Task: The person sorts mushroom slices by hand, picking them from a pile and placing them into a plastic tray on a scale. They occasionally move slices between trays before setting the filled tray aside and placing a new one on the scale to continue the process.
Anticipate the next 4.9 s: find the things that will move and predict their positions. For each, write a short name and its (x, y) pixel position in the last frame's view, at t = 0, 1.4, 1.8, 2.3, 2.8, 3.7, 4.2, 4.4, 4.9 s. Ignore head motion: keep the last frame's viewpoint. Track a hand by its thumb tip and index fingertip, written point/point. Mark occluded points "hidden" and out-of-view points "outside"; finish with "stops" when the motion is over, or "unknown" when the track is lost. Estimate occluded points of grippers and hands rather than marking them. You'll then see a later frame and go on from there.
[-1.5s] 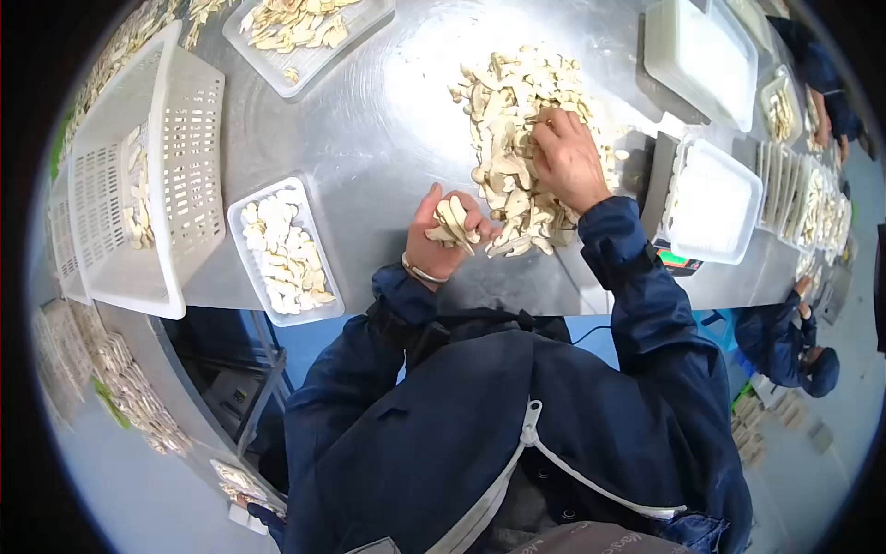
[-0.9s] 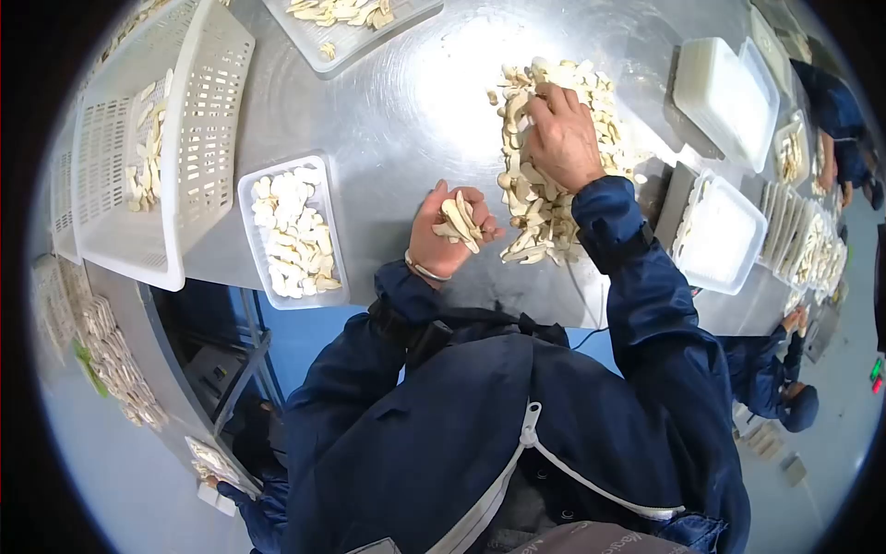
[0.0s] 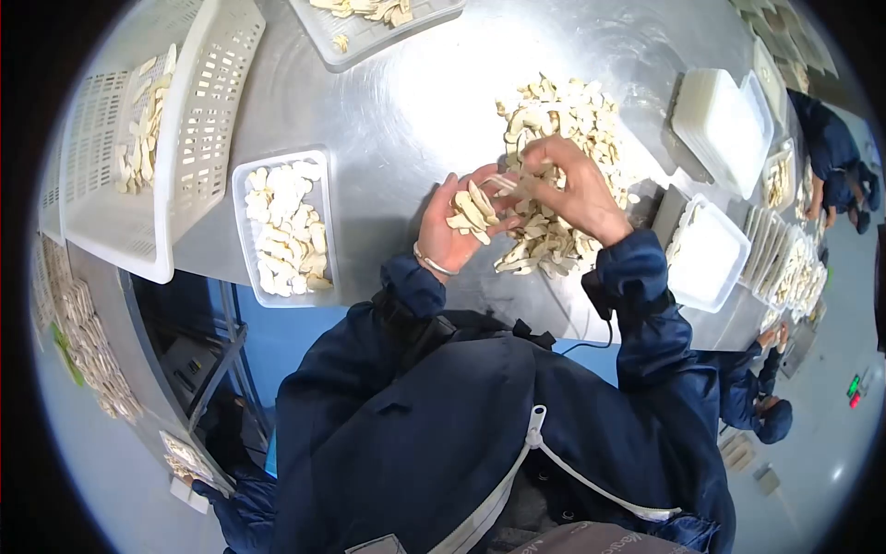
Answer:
handful of mushroom slices: (473, 212) (460, 222) (459, 222) (446, 224) (430, 217) (710, 259) stops
pile of mushroom slices: (565, 166) (565, 166) (565, 166) (565, 166) (565, 166) (565, 166) (571, 170) (565, 168) (555, 184)
left hand: (449, 173)/(496, 171) (432, 188)/(476, 190) (430, 190)/(477, 186) (420, 196)/(463, 191) (424, 193)/(466, 188) (607, 228)/(604, 217) (580, 244)/(595, 227) (594, 219)/(613, 213) (568, 200)/(567, 197)
right hand: (537, 171)/(543, 160) (533, 129)/(543, 122) (536, 149)/(546, 148) (526, 152)/(512, 141) (531, 180)/(530, 166) (694, 343)/(701, 334) (612, 252)/(619, 236) (601, 254)/(605, 243) (615, 196)/(621, 182)

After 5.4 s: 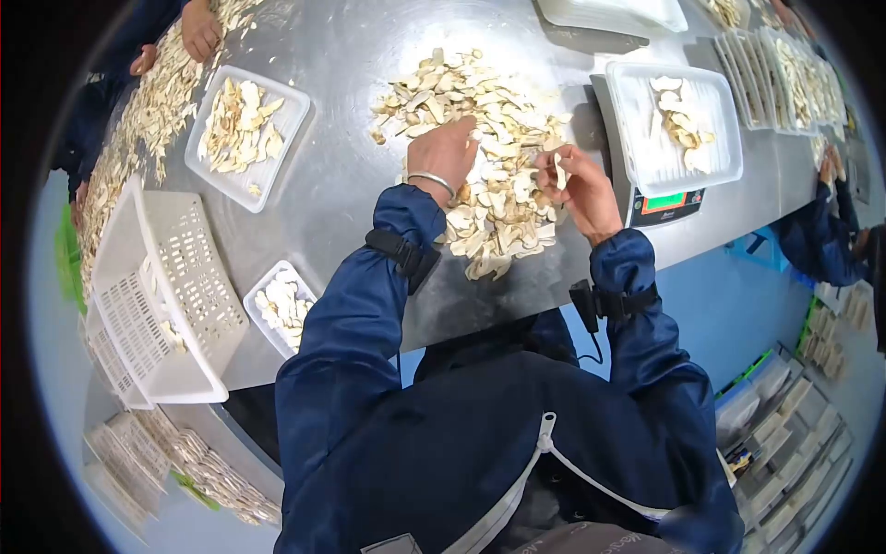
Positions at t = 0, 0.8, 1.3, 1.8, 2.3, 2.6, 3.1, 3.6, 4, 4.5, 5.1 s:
small bunch of mushroom slices: hidden hidden (397, 153) (415, 143) (419, 100) (391, 111) (402, 88) (364, 114) (673, 115) hidden hidden
small bunch of mushroom slices: (559, 169) (545, 168) hidden hidden hidden (531, 121) (528, 147) (523, 178) (745, 136) hidden hidden
left hand: (476, 140)/(473, 122) (458, 162)/(438, 161) (430, 149)/(432, 145) (432, 144)/(434, 142) (422, 102)/(415, 91) (392, 97)/(395, 96) (400, 89)/(408, 73) (384, 112)/(387, 101) (690, 127)/(699, 94) (485, 235)/(486, 214) (488, 218)/(502, 203)
right hand: (557, 156)/(547, 152) (538, 160)/(536, 167) (512, 137)/(516, 129) (524, 160)/(530, 151) (526, 161)/(532, 154) (529, 109)/(520, 103) (497, 113)/(497, 105) (510, 182)/(502, 175) (744, 143)/(737, 120) (600, 239)/(592, 228) (565, 191)/(566, 185)

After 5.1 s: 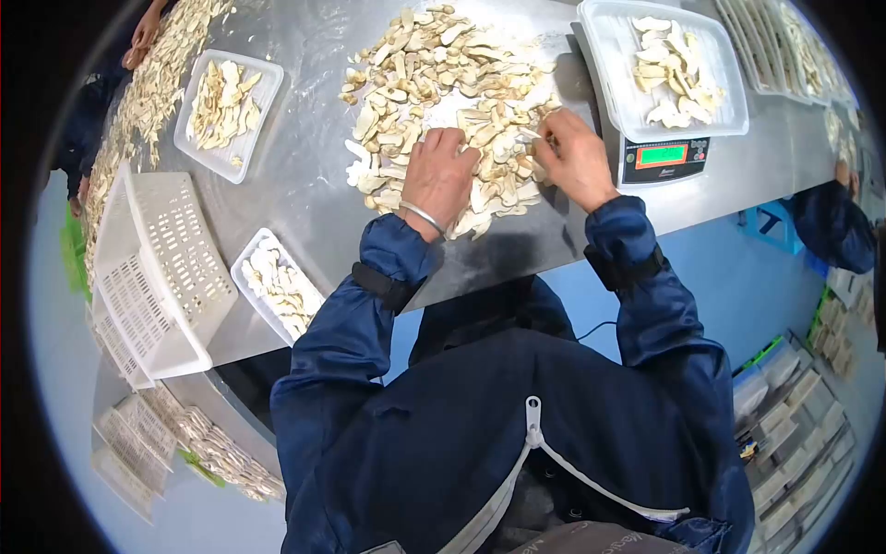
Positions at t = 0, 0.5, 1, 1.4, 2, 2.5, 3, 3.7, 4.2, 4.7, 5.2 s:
small bunch of mushroom slices: hidden (483, 134) (546, 163) hidden hidden hidden hidden hidden hidden hidden hidden
small bunch of mushroom slices: hidden hidden hidden (417, 165) (404, 159) (488, 171) (489, 167) (493, 150) (496, 135) hidden hidden
left hand: (462, 173)/(475, 155) (457, 177)/(457, 167) (467, 133)/(446, 131) (433, 137)/(431, 141) (396, 138)/(409, 134) (495, 184)/(480, 162) (495, 173)/(489, 163) (507, 212)/(497, 184) (502, 151)/(485, 134) (529, 180)/(518, 162) (509, 176)/(504, 176)
right hand: (545, 141)/(546, 135) (490, 138)/(485, 124) (561, 154)/(554, 156) (541, 183)/(536, 172) (520, 208)/(522, 194) (623, 177)/(624, 167) (551, 215)/(542, 199) (550, 212)/(551, 203) (618, 201)/(627, 192) (606, 211)/(613, 197) (568, 189)/(577, 189)

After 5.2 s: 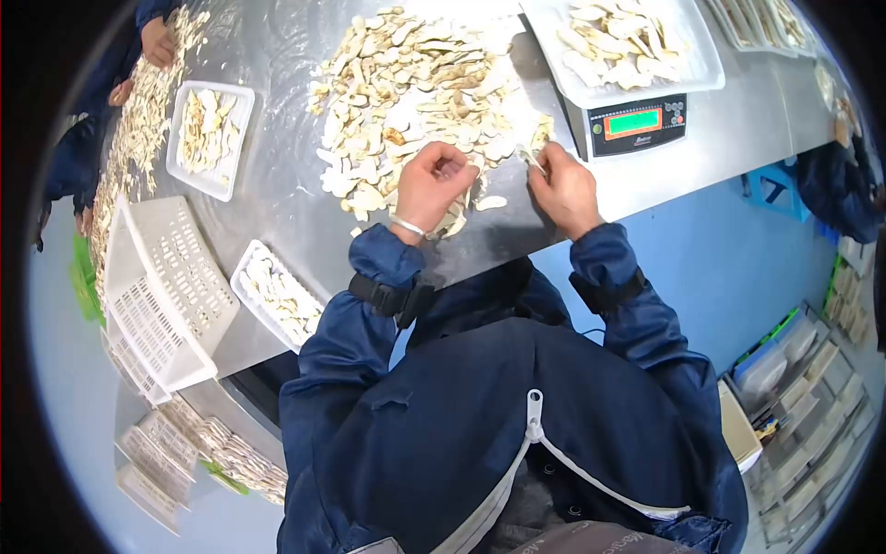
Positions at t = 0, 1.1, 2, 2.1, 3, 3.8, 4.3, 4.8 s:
handful of mushroom slices: hidden (428, 246) (416, 223) (403, 236) (400, 227) (386, 247) (364, 255) (349, 257)
left hand: (468, 163)/(466, 164) (428, 216)/(440, 234) (405, 198)/(432, 200) (397, 208)/(420, 217) (377, 197)/(409, 196) (380, 220)/(396, 226) (349, 226)/(369, 229) (328, 228)/(355, 231)
right hand: (534, 169)/(545, 167) (481, 150)/(481, 132) (455, 138)/(445, 119) (461, 135)/(451, 122) (433, 193)/(420, 179) (442, 141)/(437, 133) (361, 175)/(347, 172) (344, 220)/(343, 210)

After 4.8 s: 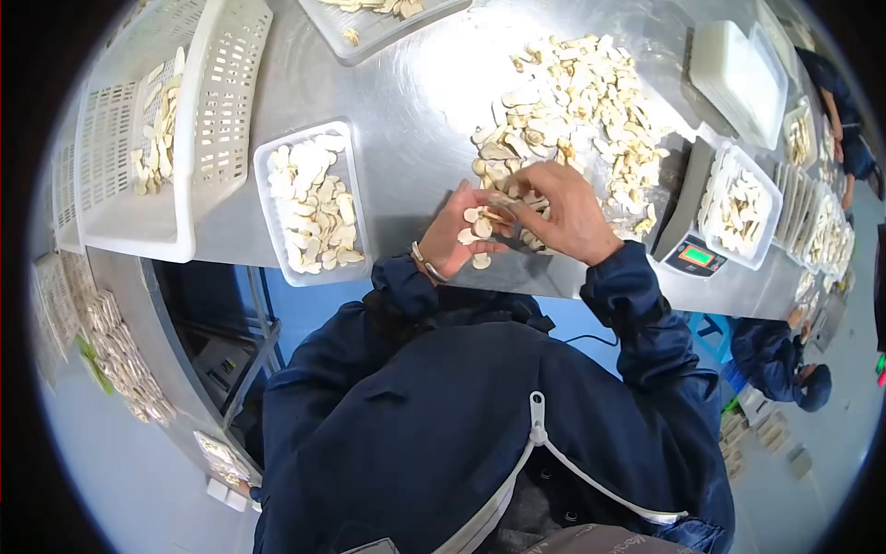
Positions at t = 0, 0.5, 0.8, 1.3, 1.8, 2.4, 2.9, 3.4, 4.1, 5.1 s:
handful of mushroom slices: (479, 224) (464, 224) (463, 230) (494, 215) (475, 218) (694, 204) hidden hidden hidden hidden
left hand: (477, 182)/(503, 205) (459, 190)/(483, 201) (457, 198)/(476, 212) (484, 180)/(513, 190) (463, 181)/(489, 197) (709, 160)/(716, 189) (777, 188)/(766, 180) (467, 233)/(451, 224) (495, 258)/(505, 238) (559, 247)/(552, 210)
right hand: (524, 195)/(529, 186) (505, 206)/(518, 203) (514, 179)/(529, 167) (531, 201)/(537, 187) (535, 156)/(538, 154) (676, 298)/(684, 290) (672, 330)/(677, 326) (596, 278)/(596, 268) (575, 235)/(580, 223) (599, 258)/(605, 252)

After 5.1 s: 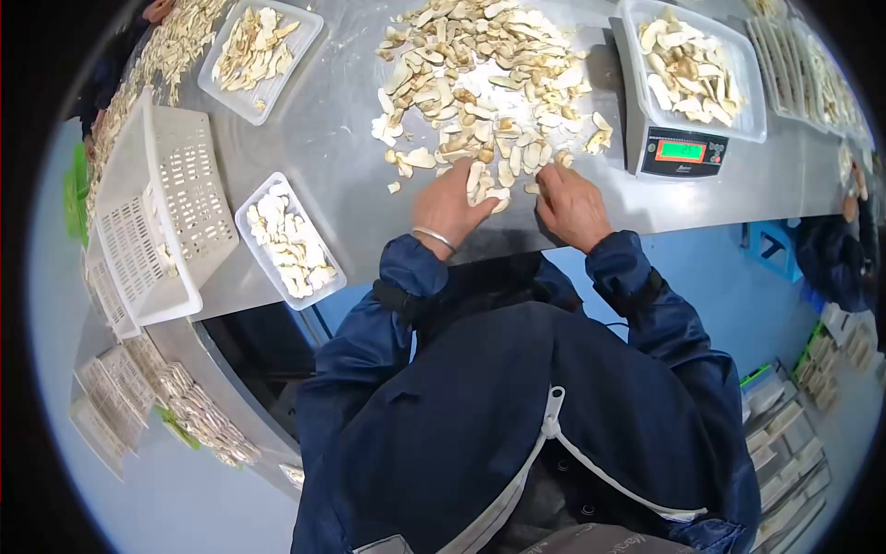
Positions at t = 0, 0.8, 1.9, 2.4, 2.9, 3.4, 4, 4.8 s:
small bunch of mushroom slices: hidden (481, 216) (486, 223) (515, 218) (545, 213) (558, 230) (789, 118) hidden
small bunch of mushroom slices: hidden hidden (456, 204) (458, 206) (444, 238) (484, 185) (566, 84) hidden
left hand: (490, 198)/(468, 165) (454, 176)/(455, 180) (455, 210)/(449, 200) (457, 211)/(453, 201) (460, 240)/(467, 224) (485, 260)/(488, 248) (573, 94)/(555, 92) (508, 253)/(527, 243)
right hand: (547, 194)/(549, 185) (536, 147)/(531, 128) (501, 240)/(495, 215) (504, 214)/(504, 206) (542, 217)/(535, 215) (550, 238)/(541, 236) (793, 97)/(778, 79) (610, 232)/(601, 231)

